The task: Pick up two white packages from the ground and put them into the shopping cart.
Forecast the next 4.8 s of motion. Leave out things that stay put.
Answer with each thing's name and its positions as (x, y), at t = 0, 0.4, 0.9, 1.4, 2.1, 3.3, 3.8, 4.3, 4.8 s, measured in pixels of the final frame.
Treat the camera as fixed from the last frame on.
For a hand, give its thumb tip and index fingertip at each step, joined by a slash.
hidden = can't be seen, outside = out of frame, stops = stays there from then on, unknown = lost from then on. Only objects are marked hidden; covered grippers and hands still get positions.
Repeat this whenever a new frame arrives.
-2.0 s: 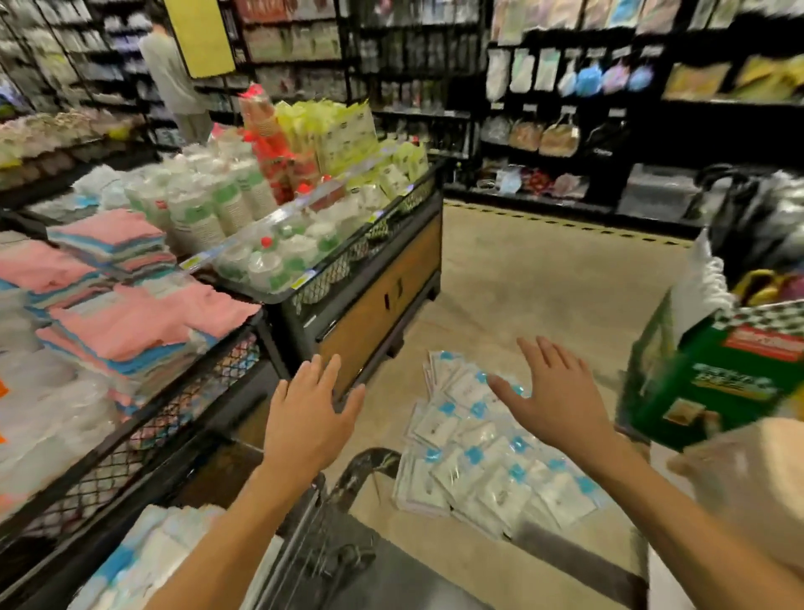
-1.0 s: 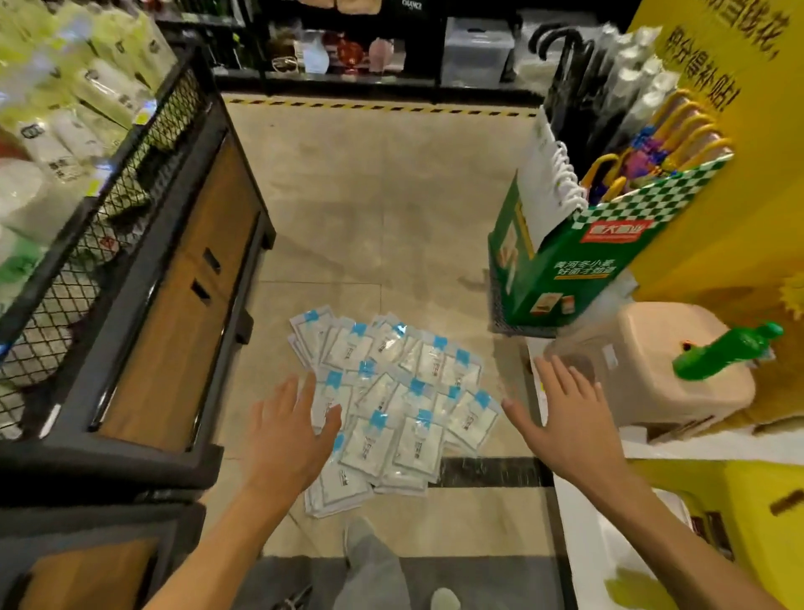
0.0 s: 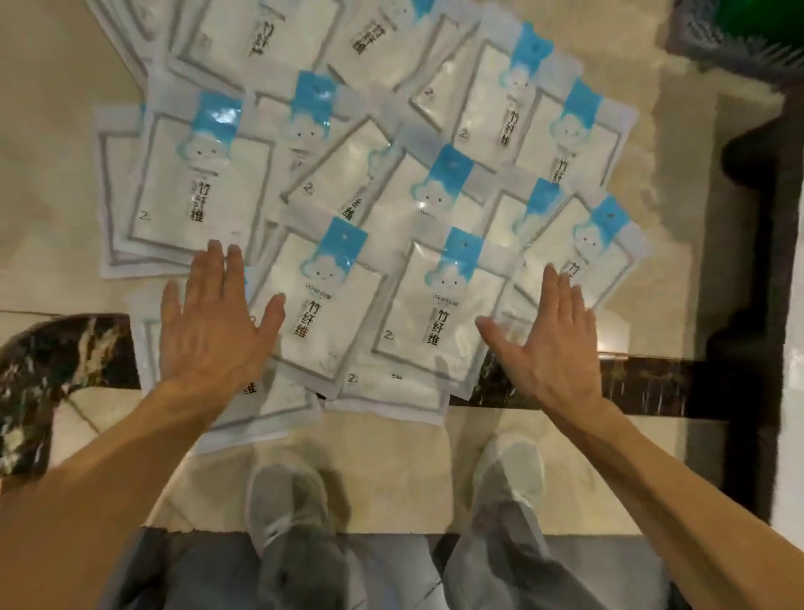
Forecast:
white package with blue tab: (314, 302) (314, 302) (309, 277) (64, 160) hidden hidden hidden hidden hidden
white package with blue tab: (442, 304) (442, 304) (478, 285) (621, 165) hidden hidden hidden hidden hidden
left hand: (275, 295)/(227, 245) (292, 296)/(245, 271) (280, 298)/(268, 290) outside unknown
right hand: (483, 315)/(555, 266) (441, 309)/(520, 282) (491, 294)/(505, 277) (693, 128)/(652, 100) unknown

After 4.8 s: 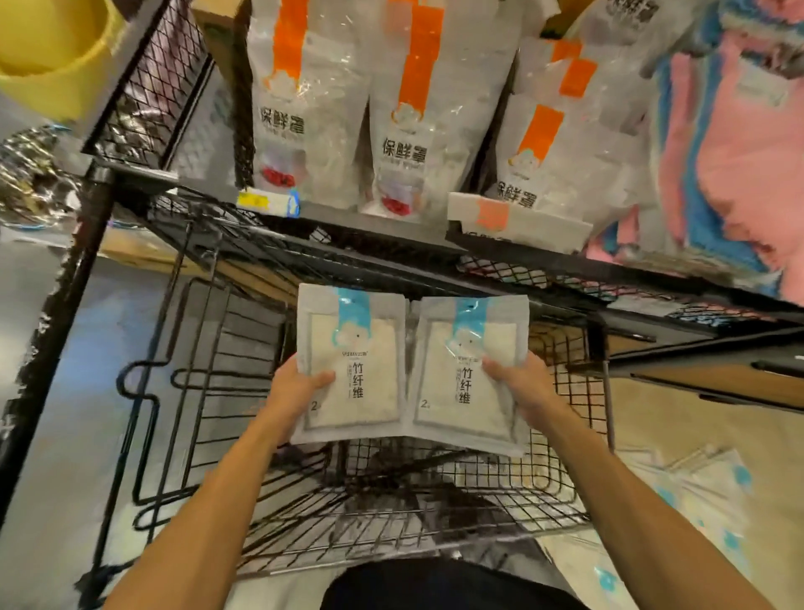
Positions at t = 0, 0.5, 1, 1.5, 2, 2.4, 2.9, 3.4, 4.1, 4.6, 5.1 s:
white package with blue tab: (469, 374) (447, 363) (446, 371) (446, 371) (446, 371) (446, 371) hidden hidden hidden hidden hidden
left hand: (332, 375)/(327, 357) (335, 362)/(314, 329) (345, 354)/(327, 327) (393, 351)/(362, 315) (498, 390)/(465, 310) outside/(692, 508) outside outside outside (652, 529)/(655, 504) (569, 488)/(576, 460)
right hand: (482, 365)/(486, 352) (460, 360)/(486, 355) (463, 357)/(495, 331) (542, 352)/(568, 314) (710, 430)/(746, 377) outside outside outside outside outside (586, 574)/outside

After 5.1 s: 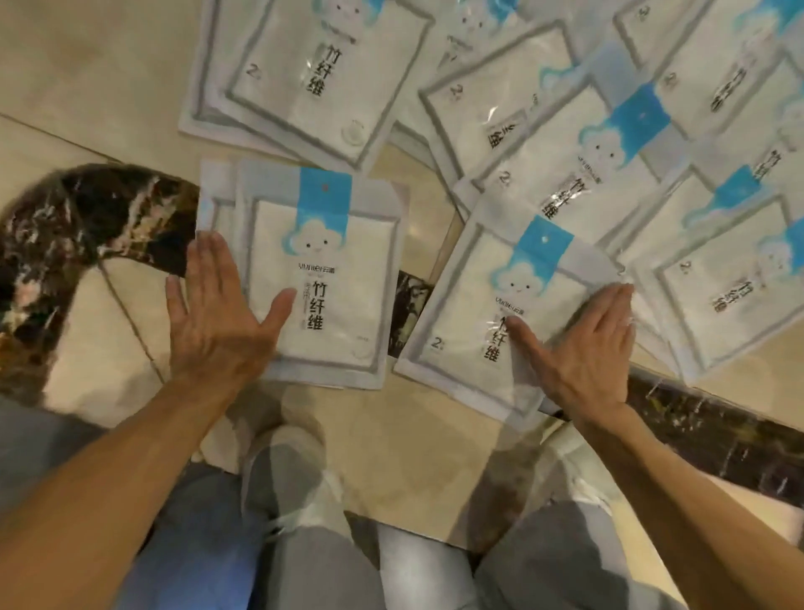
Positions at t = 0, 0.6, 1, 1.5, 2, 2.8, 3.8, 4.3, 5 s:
white package with blue tab: (509, 314) (517, 301) (591, 322) hidden hidden hidden hidden hidden hidden
left hand: (284, 286)/(208, 236) (292, 279)/(248, 265) (258, 291)/(253, 245) unknown
right hand: (512, 312)/(618, 285) (538, 295)/(578, 288) (644, 287)/(652, 254) unknown

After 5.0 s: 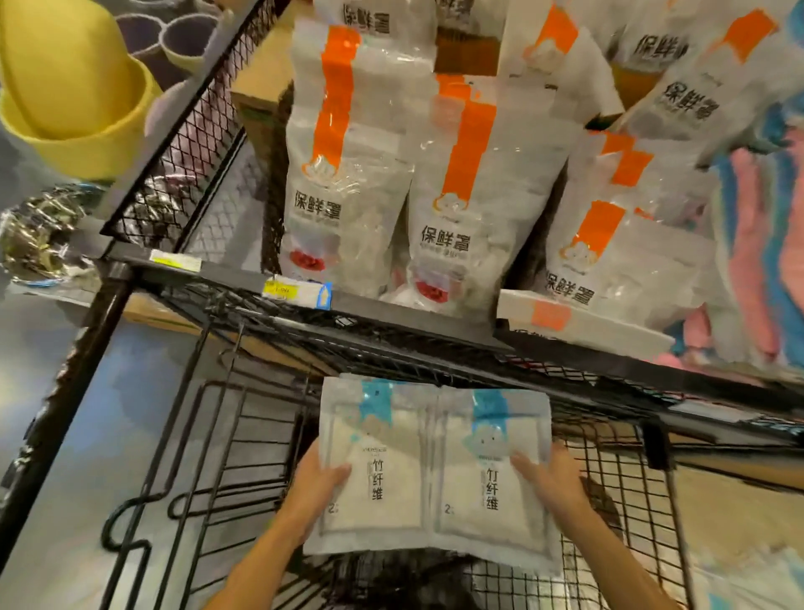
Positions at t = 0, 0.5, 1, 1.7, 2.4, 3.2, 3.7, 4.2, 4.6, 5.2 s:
left hand: (346, 472)/(346, 443) (353, 457)/(338, 428) (372, 468)/(344, 425) outside/(470, 480) outside outside outside outside outside outside
right hand: (514, 460)/(518, 450) (507, 455)/(551, 440) (540, 468)/(563, 425) outside unknown

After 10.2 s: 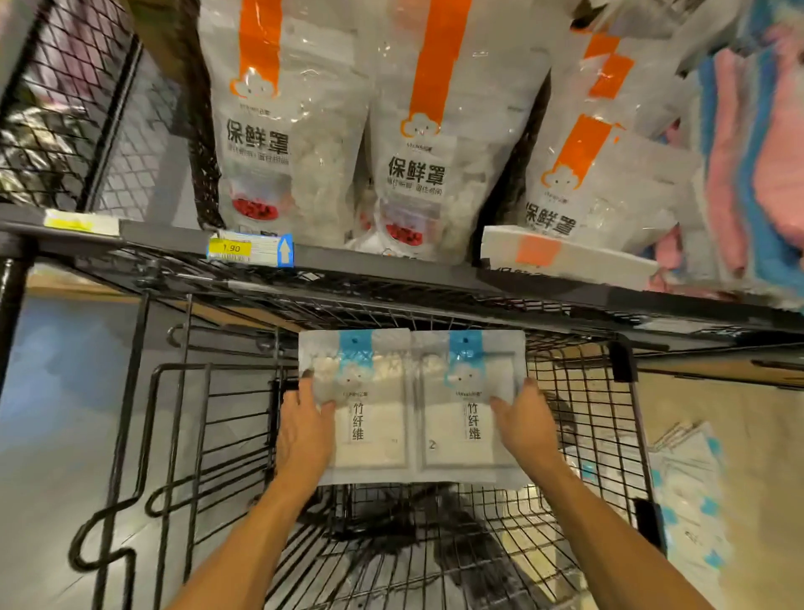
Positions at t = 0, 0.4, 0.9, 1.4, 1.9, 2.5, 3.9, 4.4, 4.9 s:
left hand: (331, 402)/(313, 376) (335, 405)/(318, 387) (351, 447)/(310, 409) (475, 572)/(419, 486) outside outside outside/(800, 584) (669, 538)/(674, 521) (637, 530)/(642, 516)
right hand: (495, 400)/(513, 391) (495, 397)/(524, 366) (536, 419)/(553, 361) (703, 550)/(716, 443) outside outside outside (660, 596)/outside (634, 579)/(633, 601)

